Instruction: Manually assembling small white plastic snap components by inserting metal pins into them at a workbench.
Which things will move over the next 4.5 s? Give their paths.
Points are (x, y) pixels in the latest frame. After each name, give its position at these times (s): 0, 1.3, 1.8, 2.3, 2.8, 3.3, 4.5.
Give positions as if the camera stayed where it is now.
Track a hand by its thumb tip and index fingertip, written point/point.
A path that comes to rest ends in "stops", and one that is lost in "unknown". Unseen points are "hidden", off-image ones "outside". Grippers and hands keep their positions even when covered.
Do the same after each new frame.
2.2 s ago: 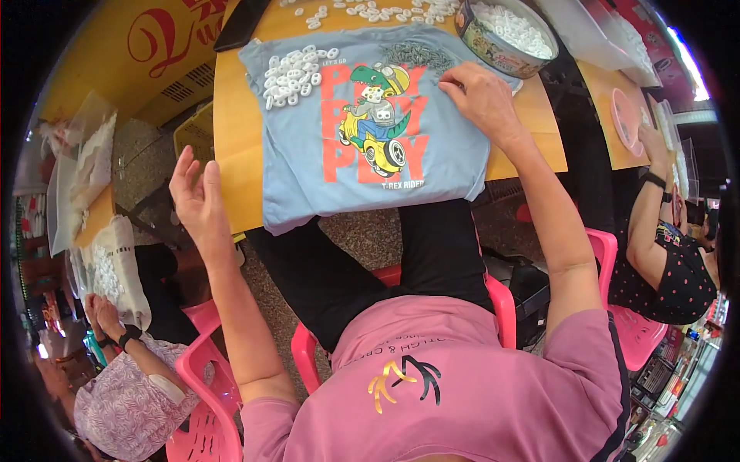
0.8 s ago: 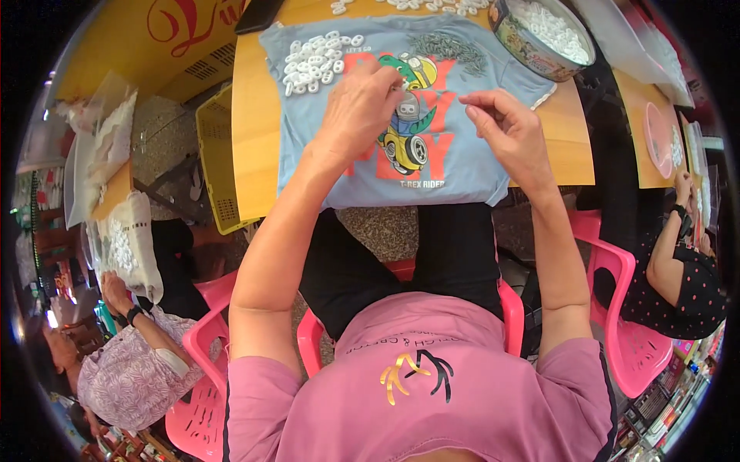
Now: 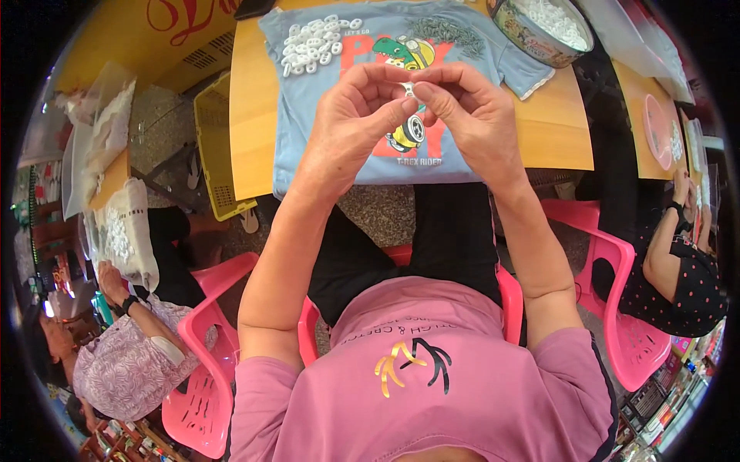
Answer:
white plastic snap base: (408, 90) (402, 131) (404, 134) (396, 118) (404, 133) (402, 142) (318, 130)
small metal pin: (414, 88) (411, 128) (408, 127) hidden hidden hidden hidden
left hand: (418, 99)/(411, 82) (403, 137)/(401, 139) (406, 140)/(401, 139) (397, 123)/(393, 124) (401, 137)/(400, 136) (397, 149)/(393, 143) (317, 131)/(322, 130)
right hand: (423, 90)/(417, 77) (425, 113)/(408, 115) (418, 120)/(407, 119) (416, 116)/(407, 109) (422, 129)/(424, 122) (414, 144)/(418, 142) (345, 56)/(349, 47)

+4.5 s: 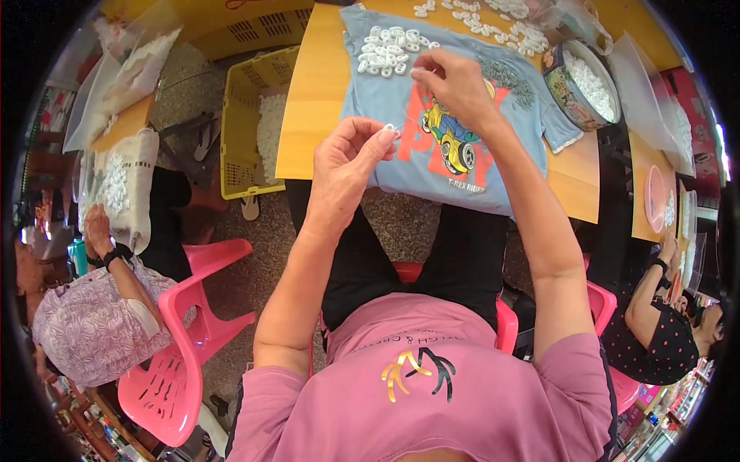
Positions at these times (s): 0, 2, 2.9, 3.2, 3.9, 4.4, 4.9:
white plastic snap base: (391, 131) (447, 141) (418, 184) (397, 191) hidden hidden hidden
white plastic snap cap: (413, 72) (456, 133) (420, 179) (398, 186) hidden hidden hidden
left hand: (391, 131)/(391, 131) (448, 149)/(442, 148) (423, 191)/(441, 165) (398, 206)/(419, 175) (267, 109)/(247, 91) (395, 142)/(399, 121) (412, 156)/(418, 140)
right hand: (418, 71)/(421, 64) (468, 144)/(463, 129) (443, 182)/(442, 119) (415, 196)/(416, 113) (462, 84)/(462, 77) (444, 54)/(446, 52) (430, 53)/(437, 49)

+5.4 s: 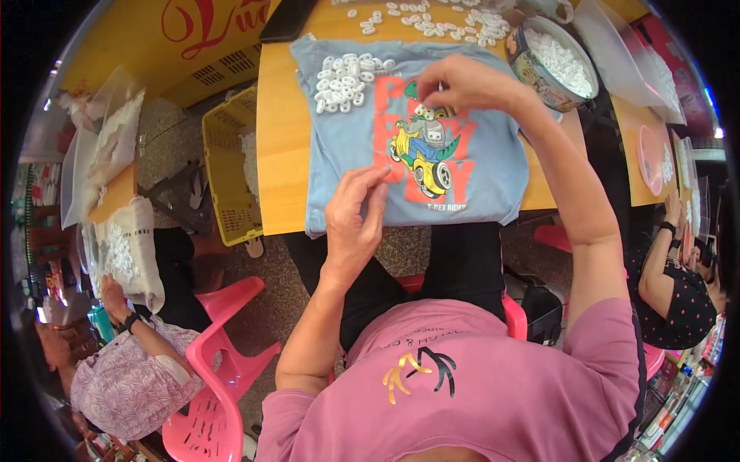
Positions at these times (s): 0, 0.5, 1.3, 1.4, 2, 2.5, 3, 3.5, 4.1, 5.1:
white plastic snap base: (424, 112) (409, 108) (443, 191) (436, 185) (422, 168) (410, 163) (436, 161) (444, 169) (443, 171) (437, 167)
small metal pin: hidden hidden hidden hidden hidden (480, 106) (477, 127) (455, 165) (451, 170) hidden
right hand: (428, 99)/(427, 91) (413, 108)/(416, 98) (457, 175)/(453, 192) (475, 153)/(471, 163) (480, 106)/(483, 100) (487, 106)/(489, 102) (496, 135)/(478, 124) (468, 163)/(454, 159) (464, 169)/(452, 162) (447, 170)/(449, 168)

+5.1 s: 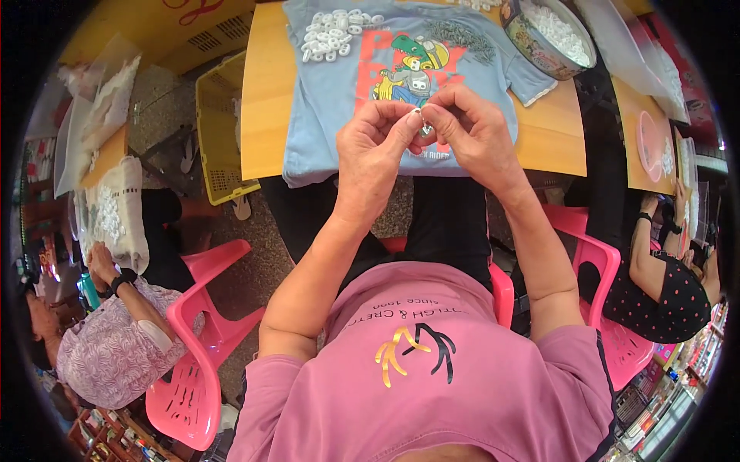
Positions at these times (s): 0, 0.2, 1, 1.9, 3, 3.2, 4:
white plastic snap base: (417, 111) (417, 118) (379, 110) (371, 108) (402, 110) (405, 113) (409, 120)
white plastic snap cap: hidden hidden hidden (367, 62) (420, 109) (426, 105) (418, 106)
left hand: (417, 115)/(414, 113) (415, 121)/(413, 119) (379, 114)/(376, 111) (368, 112)/(369, 109) (397, 111)/(396, 105) (399, 113)/(397, 109) (407, 124)/(404, 119)
right hand: (427, 113)/(431, 112) (432, 115)/(440, 111) (394, 95)/(397, 95) (374, 60)/(370, 57) (430, 116)/(427, 108) (439, 105)/(432, 99) (429, 112)/(428, 100)

